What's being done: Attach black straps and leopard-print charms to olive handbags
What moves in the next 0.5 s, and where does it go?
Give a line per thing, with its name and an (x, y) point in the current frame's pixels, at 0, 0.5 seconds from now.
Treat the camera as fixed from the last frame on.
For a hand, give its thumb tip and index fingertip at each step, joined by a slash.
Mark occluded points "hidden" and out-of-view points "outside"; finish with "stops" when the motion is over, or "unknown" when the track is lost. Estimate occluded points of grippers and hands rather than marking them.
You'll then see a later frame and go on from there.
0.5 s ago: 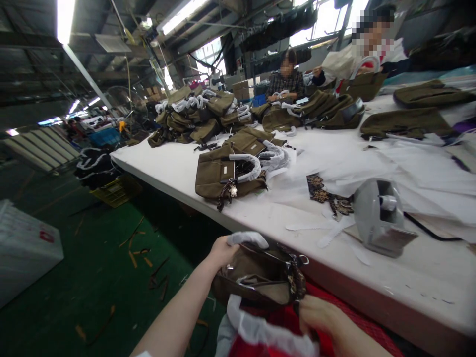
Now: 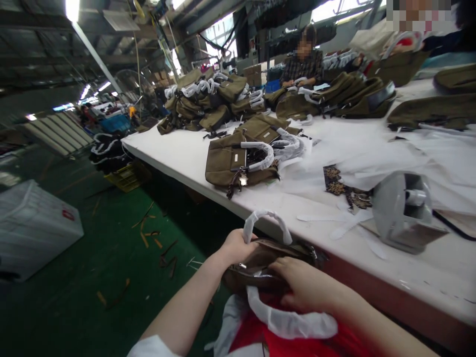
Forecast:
olive handbag with charm: (266, 270) (281, 277)
left hand: (258, 243)/(257, 242) (261, 228)/(261, 229)

